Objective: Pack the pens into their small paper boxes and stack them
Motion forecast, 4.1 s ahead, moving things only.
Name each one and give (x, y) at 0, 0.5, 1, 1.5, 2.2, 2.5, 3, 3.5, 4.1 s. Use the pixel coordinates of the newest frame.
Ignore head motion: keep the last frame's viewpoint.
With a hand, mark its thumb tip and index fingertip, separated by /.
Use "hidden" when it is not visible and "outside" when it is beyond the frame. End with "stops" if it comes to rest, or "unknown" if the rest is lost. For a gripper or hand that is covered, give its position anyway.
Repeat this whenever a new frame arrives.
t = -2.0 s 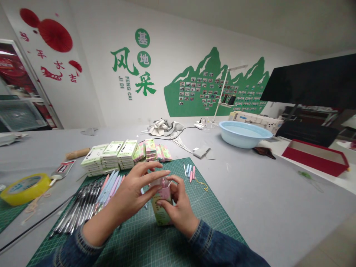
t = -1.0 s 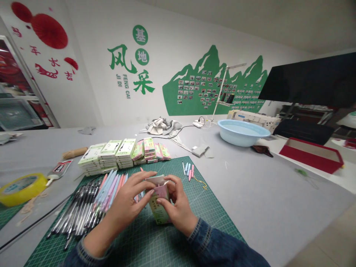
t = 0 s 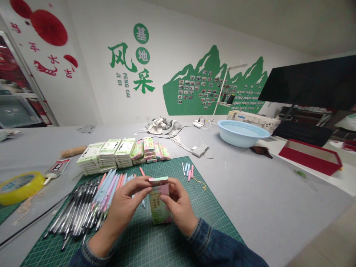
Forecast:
green and pink paper pen box: (160, 202) (157, 203) (158, 205) (159, 207) (155, 200) (176, 175) (179, 171) (182, 174) (182, 174)
left hand: (151, 189)/(151, 188) (156, 180)/(162, 176) (157, 186)/(161, 180) (157, 193)/(163, 185) (151, 178)/(151, 174) (150, 182)/(150, 174) (140, 181)/(144, 173) (145, 194)/(149, 184) (146, 194)/(151, 185)
right hand: (160, 196)/(162, 182) (160, 196)/(169, 179) (163, 189)/(163, 178) (169, 187)/(165, 187) (155, 208)/(159, 186) (178, 177)/(180, 167) (172, 183)/(172, 172) (166, 170)/(164, 161) (161, 150)/(164, 149)

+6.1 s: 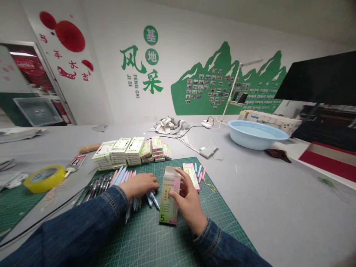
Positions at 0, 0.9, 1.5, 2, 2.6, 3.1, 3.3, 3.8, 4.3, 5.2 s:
bunch of pastel pens: hidden (150, 187) (129, 187) (148, 200) (133, 166) (147, 185) (148, 185) (149, 180) (149, 186) (146, 178)

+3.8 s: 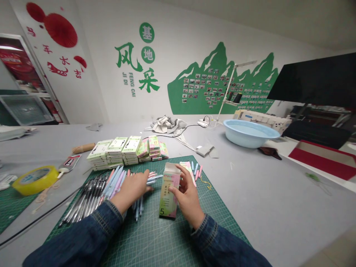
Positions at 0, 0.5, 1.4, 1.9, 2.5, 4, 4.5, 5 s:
green and pink paper pen box: (169, 192) (171, 191) (170, 191) (170, 191) (165, 198) (162, 208) (165, 205) (164, 205)
bunch of pastel pens: (147, 179) (147, 184) (143, 176) (146, 172) (151, 165) (151, 174) (157, 170) (157, 174)
left hand: (150, 186)/(148, 178) (151, 191)/(147, 187) (155, 177)/(152, 177) unknown
right hand: (171, 188)/(177, 166) (172, 187)/(178, 165) (172, 188)/(178, 166) (171, 189)/(176, 166) (166, 198)/(167, 174) (160, 206)/(162, 178) (162, 201)/(168, 173) (161, 201)/(166, 175)

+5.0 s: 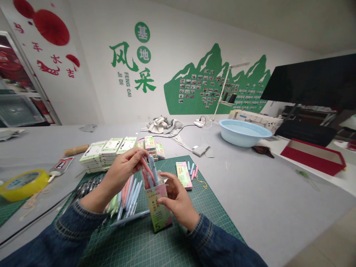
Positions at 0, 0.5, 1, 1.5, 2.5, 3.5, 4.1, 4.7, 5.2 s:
green and pink paper pen box: (159, 206) (159, 206) (162, 202) (162, 201) (162, 202) (162, 201) stops
pink pen: (147, 167) (145, 162) (134, 198) (139, 201) stops
left hand: (146, 151)/(149, 158) (136, 141)/(142, 144) (144, 175)/(137, 180) (162, 163)/(162, 162) (156, 172)/(160, 166) (159, 178)/(158, 181) (154, 178)/(154, 168) (154, 176)/(154, 176) (158, 180)/(160, 177)
right hand: (156, 203)/(161, 176) (156, 203)/(161, 176) (159, 197)/(165, 172) (159, 196)/(165, 173) (157, 198)/(163, 171) (158, 198)/(164, 172) (161, 194)/(172, 170) (162, 193)/(167, 176) (163, 192)/(171, 174)

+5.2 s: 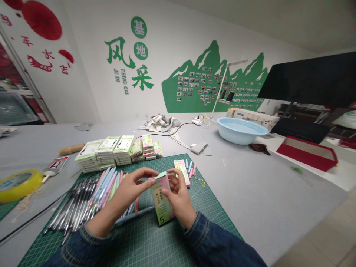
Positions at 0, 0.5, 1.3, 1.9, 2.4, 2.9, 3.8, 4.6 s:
green and pink paper pen box: (162, 200) (162, 200) (162, 206) (181, 169) (183, 166) (184, 170) stops
green and pink paper pen box: (147, 141) (147, 141) (147, 141) (147, 141) (147, 141) (144, 138) (139, 181) (158, 186)
left hand: (156, 179)/(158, 176) (156, 175)/(158, 175) (156, 183)/(157, 178) (124, 173)/(124, 174) (135, 182)/(138, 184) (144, 189)/(148, 187) (129, 164)/(129, 163) (137, 175)/(139, 174)
right hand: (160, 191)/(169, 173) (159, 191)/(165, 173) (157, 194)/(163, 175) (182, 174)/(186, 166) (167, 173)/(171, 162) (143, 149)/(142, 143) (155, 205)/(150, 181) (163, 199)/(161, 170)

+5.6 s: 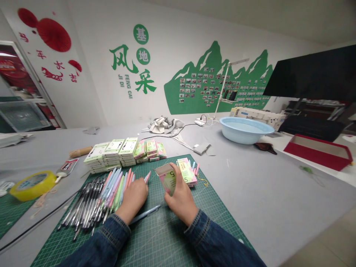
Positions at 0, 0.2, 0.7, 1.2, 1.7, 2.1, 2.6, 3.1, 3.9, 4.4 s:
green and pink paper pen box: (168, 179) (168, 179) (170, 177) (170, 177) (169, 178) (162, 184) (161, 186) (163, 184) stops
bunch of pink and blue pens: (145, 180) (145, 180) (141, 183) (139, 201) (135, 174) (143, 159) (150, 163) hidden hidden hidden
left hand: (144, 186)/(144, 187) (145, 182)/(144, 187) (141, 182)/(143, 185) (144, 193)/(143, 197) (141, 175)/(142, 175) (152, 160)/(149, 158) (159, 171)/(156, 164) (139, 158)/(139, 159) (114, 197)/(134, 193) (128, 200)/(134, 207)
right hand: (171, 193)/(172, 164) (172, 192)/(172, 163) (172, 191)/(174, 162) (172, 190)/(174, 162) (171, 191)/(173, 163) (166, 198)/(167, 166) (162, 202)/(165, 168) (163, 200)/(167, 166) stops

